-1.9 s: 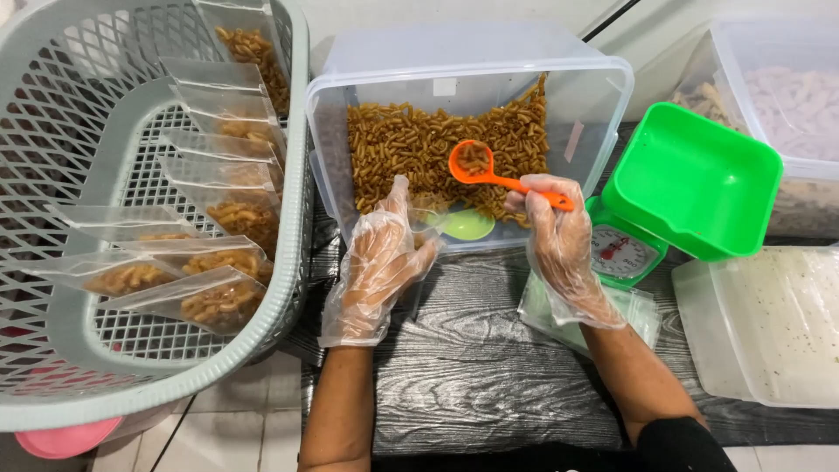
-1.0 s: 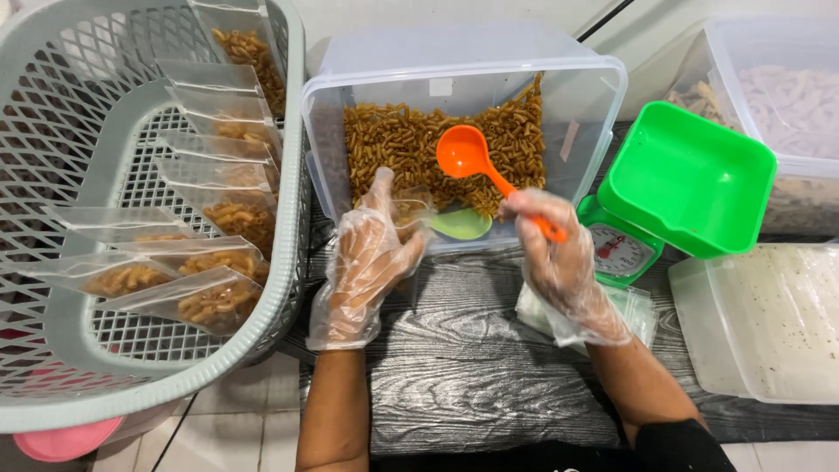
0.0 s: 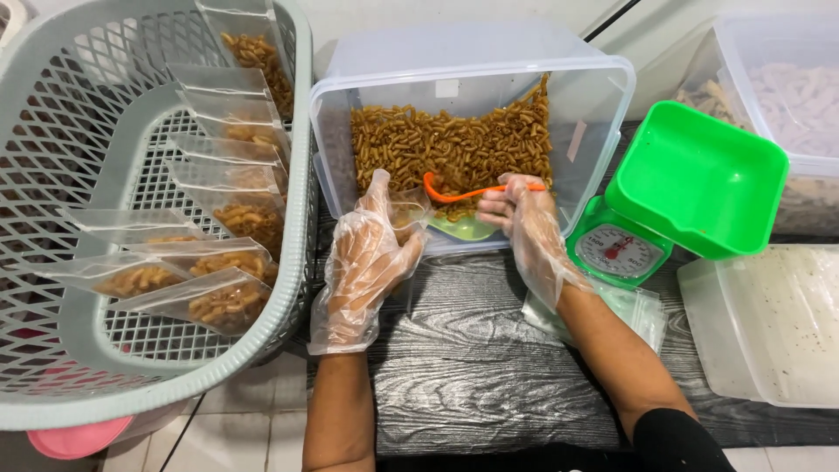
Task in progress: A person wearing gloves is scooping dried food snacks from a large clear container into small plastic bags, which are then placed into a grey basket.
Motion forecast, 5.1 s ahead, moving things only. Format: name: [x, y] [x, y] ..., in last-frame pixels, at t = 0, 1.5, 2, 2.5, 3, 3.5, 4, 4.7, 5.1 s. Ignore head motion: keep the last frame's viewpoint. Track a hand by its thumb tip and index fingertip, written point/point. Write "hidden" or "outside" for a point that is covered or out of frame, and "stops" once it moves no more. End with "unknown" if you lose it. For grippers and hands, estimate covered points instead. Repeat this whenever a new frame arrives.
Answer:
orange plastic scoop: [459, 195] [502, 160] [449, 219] [471, 194] [492, 163] [455, 182] [475, 187] [470, 198] [470, 198]
small clear zip bag: [409, 236] [417, 241] [412, 251] [410, 246] [416, 246] [426, 238] [417, 240] [471, 267] [481, 308]
left hand: [422, 229]/[383, 170] [432, 226]/[397, 164] [408, 231]/[382, 163] [419, 231]/[387, 169] [436, 226]/[396, 167] [445, 228]/[405, 170] [441, 227]/[403, 166] [498, 268]/[454, 212] [511, 332]/[491, 260]
right hand: [514, 183]/[506, 177] [536, 199]/[530, 184] [498, 194]/[484, 199] [520, 179]/[515, 175] [532, 174]/[531, 165] [487, 254]/[479, 229] [498, 197]/[492, 185] [490, 262]/[474, 227] [497, 285]/[494, 289]

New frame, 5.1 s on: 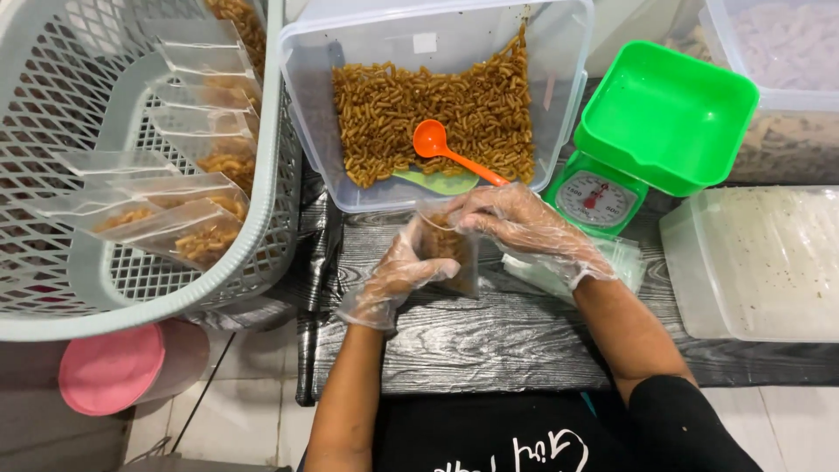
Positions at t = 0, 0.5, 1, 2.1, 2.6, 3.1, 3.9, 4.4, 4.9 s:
small clear zip bag: [448, 246] [468, 226] [473, 191] [467, 183] [463, 184] [466, 191] [440, 223] [457, 219] [459, 221]
left hand: [475, 267]/[460, 204] [471, 253]/[470, 233] [431, 223]/[431, 222] [412, 216]/[410, 222] [414, 212]/[422, 210] [424, 219]/[429, 226] [453, 245]/[447, 228] [444, 229]/[445, 214] [439, 229]/[443, 224]
right hand: [461, 223]/[460, 228] [476, 208]/[485, 216] [507, 167]/[524, 188] [508, 164]/[524, 189] [503, 167]/[518, 194] [497, 170]/[510, 190] [455, 226]/[451, 216] [491, 223]/[487, 205] [490, 226]/[488, 215]

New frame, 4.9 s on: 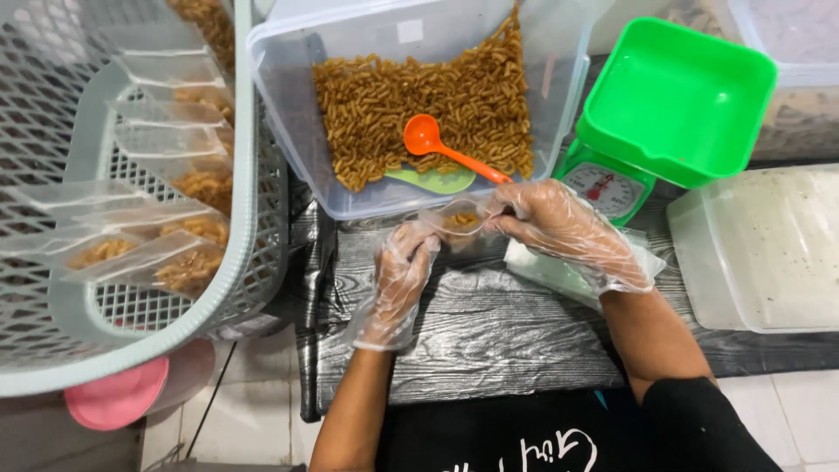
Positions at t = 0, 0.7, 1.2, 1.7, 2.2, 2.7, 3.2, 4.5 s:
small clear zip bag: [460, 224] [721, 52] [698, 67] [693, 62] [693, 62] [693, 62] [693, 62] [443, 247]
left hand: [440, 235]/[443, 229] [686, 17]/[686, 18] [663, 42]/[649, 46] [626, 59]/[636, 30] [487, 234]/[478, 239] [483, 233]/[470, 239] [481, 234]/[472, 238] [423, 237]/[423, 206]
right hand: [494, 228]/[492, 217] outside [800, 27]/[804, 19] [802, 38]/[816, 26] [502, 229]/[507, 211] [476, 216]/[457, 171] [561, 147]/[584, 112] [453, 212]/[455, 210]

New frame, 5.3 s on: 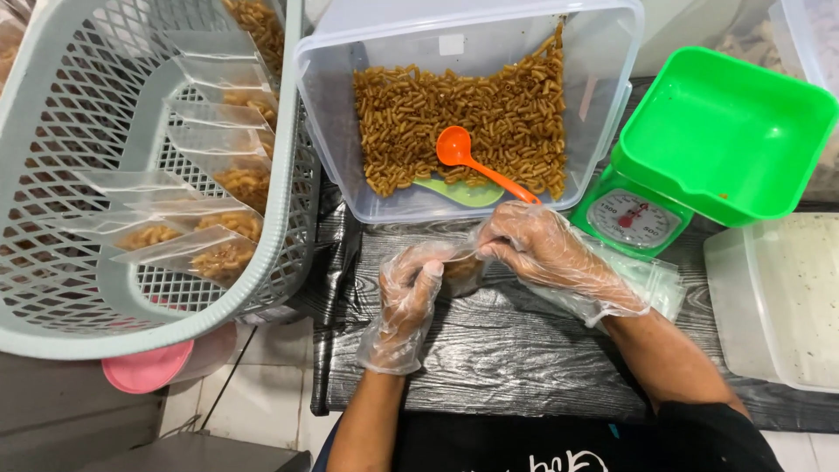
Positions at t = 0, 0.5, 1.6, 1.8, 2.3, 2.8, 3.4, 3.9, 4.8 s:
small clear zip bag: [459, 266] [455, 265] [44, 75] [133, 127] [190, 141] [184, 150] [177, 160] stops
small clear zip bag: hidden hidden hidden hidden hidden hidden [583, 275] [536, 260] [473, 267]
left hand: [441, 260]/[454, 249] [431, 251]/[439, 250] [39, 75]/outside [47, 112]/outside [107, 115]/[97, 104] [236, 241]/[191, 125] [548, 281]/[544, 244] [501, 270]/[501, 265] [498, 303]/[455, 212]
right hand: [477, 251]/[482, 247] [478, 253]/[478, 247] [3, 6]/[21, 23] [79, 66]/[97, 96] [170, 116]/[169, 100] [543, 242]/[528, 204] [592, 326]/[597, 280] [610, 286]/[616, 244] [498, 241]/[488, 216]

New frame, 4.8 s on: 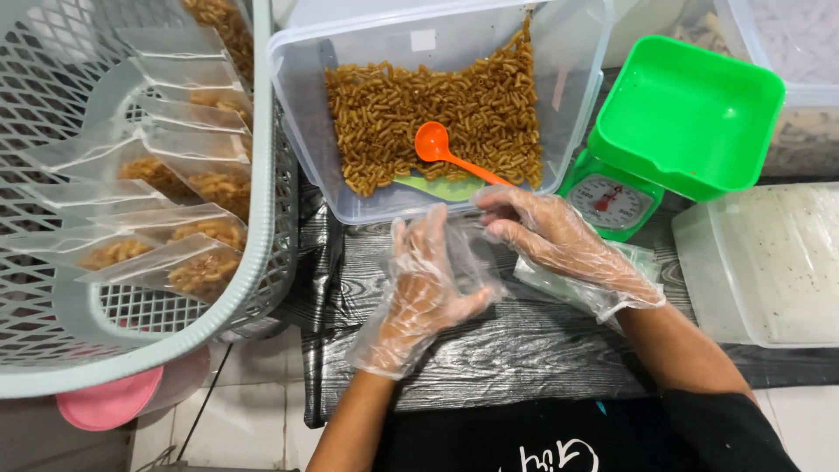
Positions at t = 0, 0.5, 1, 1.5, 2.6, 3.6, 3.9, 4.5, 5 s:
orange plastic scoop: [450, 156] [450, 156] [447, 155] [437, 139] [428, 138] [396, 161] [387, 165] [435, 118] [443, 110]
small clear zip bag: [464, 257] [437, 251] [389, 259] [392, 267] stops
left hand: [490, 291]/[443, 203] [473, 277]/[418, 193] [398, 227]/[359, 195] [387, 230]/[396, 210] [400, 229]/[385, 214] stops
right hand: [488, 229]/[475, 205] [435, 246]/[446, 250] [481, 191]/[491, 172] [462, 150]/[464, 136] [465, 100]/[472, 98] [429, 171]/[423, 163] [434, 122]/[439, 122] [485, 94]/[494, 90] [486, 89]/[490, 87]

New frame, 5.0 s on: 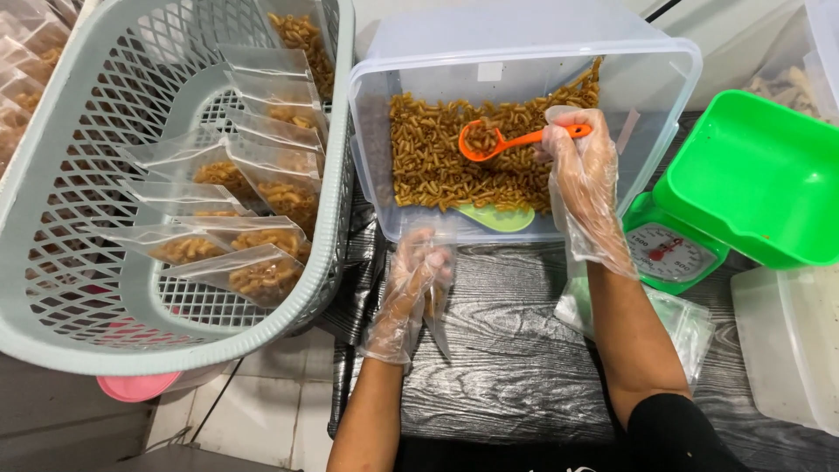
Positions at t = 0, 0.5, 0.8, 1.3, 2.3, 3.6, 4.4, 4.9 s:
orange plastic scoop: [503, 143] [457, 205] [452, 204] [437, 206] [486, 161] [507, 166] [509, 151] [460, 210]
right hand: [551, 128]/[555, 125] [492, 213]/[486, 200] [497, 234]/[489, 222] [485, 165]/[491, 160] [541, 143]/[550, 137] [563, 123]/[563, 130] [531, 137]/[533, 139] [491, 221]/[477, 220]

